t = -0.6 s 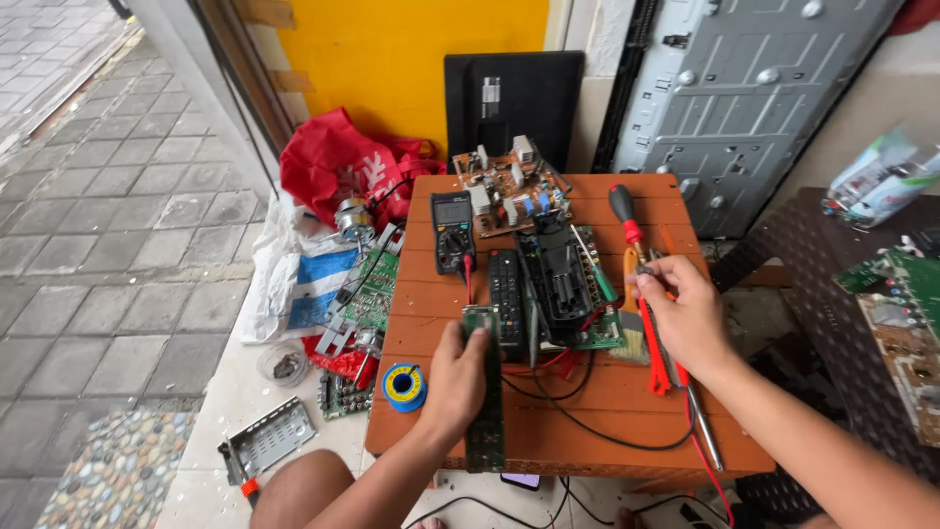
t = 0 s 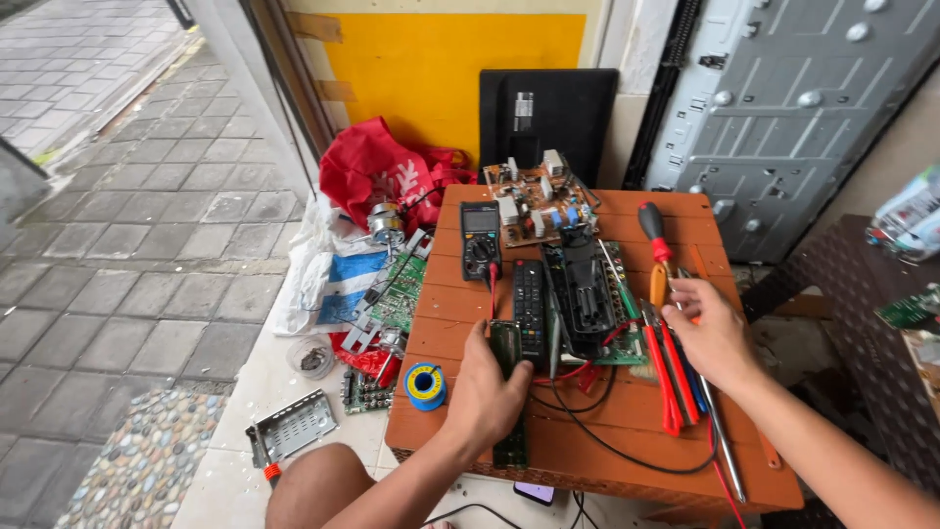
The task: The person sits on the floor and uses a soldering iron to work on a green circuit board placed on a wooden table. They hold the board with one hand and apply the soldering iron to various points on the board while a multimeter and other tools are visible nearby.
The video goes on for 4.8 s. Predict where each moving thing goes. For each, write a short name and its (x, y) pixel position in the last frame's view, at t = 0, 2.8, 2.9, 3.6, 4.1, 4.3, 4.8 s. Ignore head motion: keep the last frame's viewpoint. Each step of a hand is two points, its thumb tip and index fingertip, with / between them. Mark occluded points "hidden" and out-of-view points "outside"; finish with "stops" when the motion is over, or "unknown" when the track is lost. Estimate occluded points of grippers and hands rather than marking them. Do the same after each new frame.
long narrow green circuit board: (508, 394) (482, 373) stops
orange-handled soldering iron: (270, 470) (230, 356) (262, 315) (624, 397) (611, 347) (600, 346) (571, 344)
blue spool of solder wire: (425, 386) (425, 386) (425, 386) (425, 386) (430, 368) (456, 352) (533, 404)
left hand: (525, 361)/(481, 319) (228, 395)/(231, 391) (260, 369)/(269, 365) (631, 518)/(589, 477) (446, 382)/(430, 363) (470, 362)/(454, 331) (546, 422)/(528, 383)

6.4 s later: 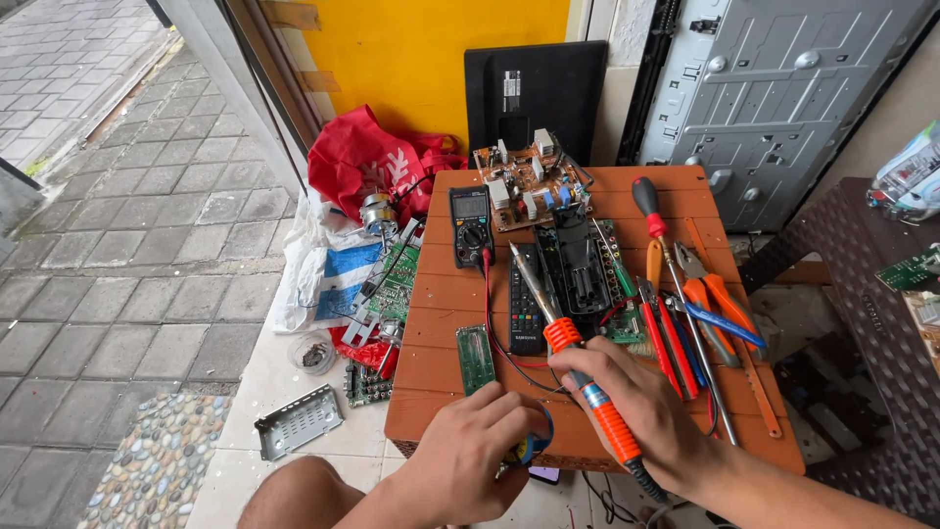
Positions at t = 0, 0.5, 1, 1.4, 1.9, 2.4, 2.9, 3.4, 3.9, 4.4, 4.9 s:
long narrow green circuit board: (476, 360) (476, 360) (476, 360) (476, 360) (467, 354) (451, 367) (450, 350) (451, 333) (448, 320) stops
orange-handled soldering iron: (562, 336) (563, 346) (563, 342) (587, 311) (600, 300) (605, 348) (570, 384) (585, 404) (610, 439) stops
blue spool of solder wire: (530, 438) (539, 482) (536, 490) hidden hidden hidden hidden hidden hidden hidden hidden
left hand: (516, 463)/(540, 439) (546, 509)/(533, 464) (523, 494)/(561, 435) (505, 408)/(487, 420) (493, 405)/(459, 392) (436, 374)/(424, 400) (442, 367)/(433, 382) (447, 354)/(439, 374) (454, 355)/(450, 371) stops
right hand: (571, 391)/(551, 365) (572, 397)/(556, 373) (567, 394)/(558, 367) (586, 358)/(581, 331) (601, 349)/(595, 321) (649, 402)/(622, 348) (610, 427)/(597, 390) (619, 429)/(608, 400) (651, 485)/(633, 438) (649, 501)/(633, 436) (655, 501)/(632, 436)

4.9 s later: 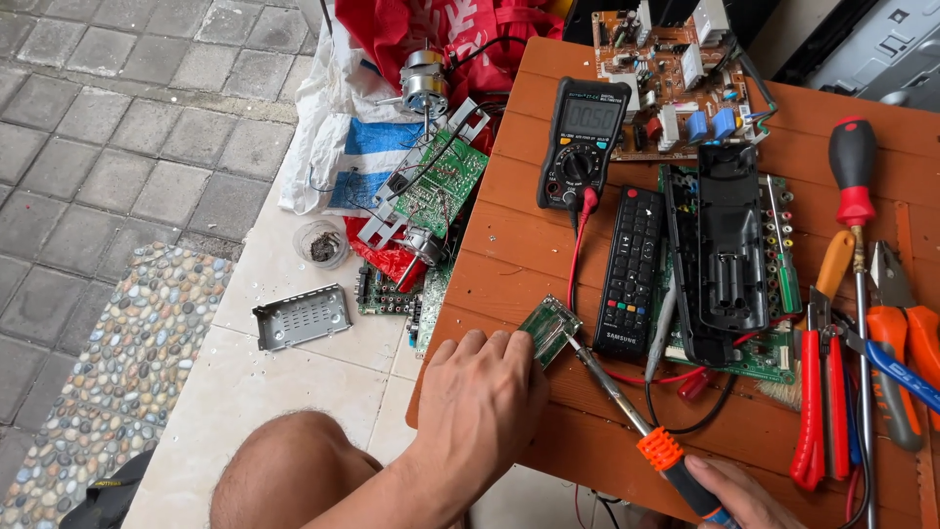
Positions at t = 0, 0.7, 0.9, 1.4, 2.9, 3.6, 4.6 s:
long narrow green circuit board: (548, 331) (535, 331) (535, 331) (531, 329) (534, 333) (529, 337) (527, 342)
left hand: (524, 358)/(514, 377) (516, 354)/(515, 380) (517, 355)/(515, 381) (522, 361)/(515, 380) (512, 367)/(512, 381) (506, 361)/(492, 372) (511, 388)/(490, 363)

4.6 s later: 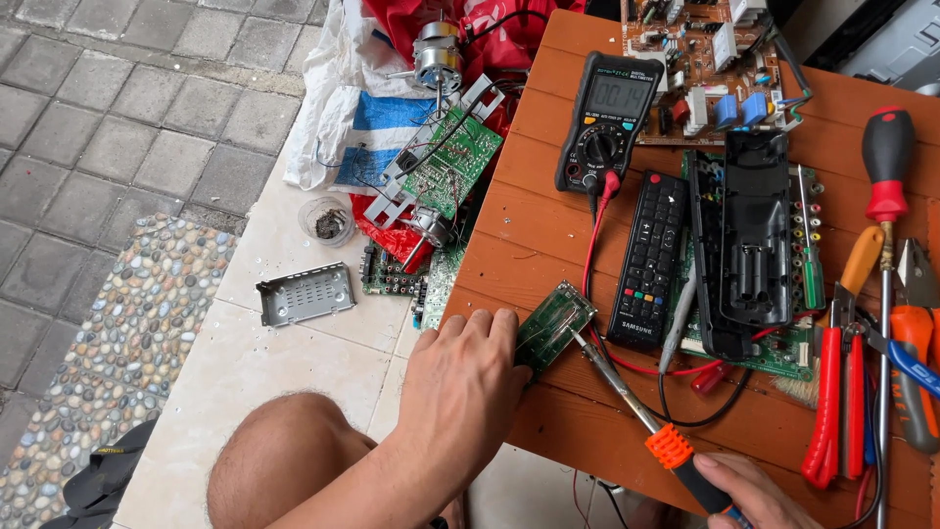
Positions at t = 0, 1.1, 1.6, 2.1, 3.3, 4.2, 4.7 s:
left hand: (522, 374)/(502, 348) (550, 357)/(517, 350) (517, 350)/(516, 358) (514, 363)/(519, 356) (543, 380)/(502, 354) stops

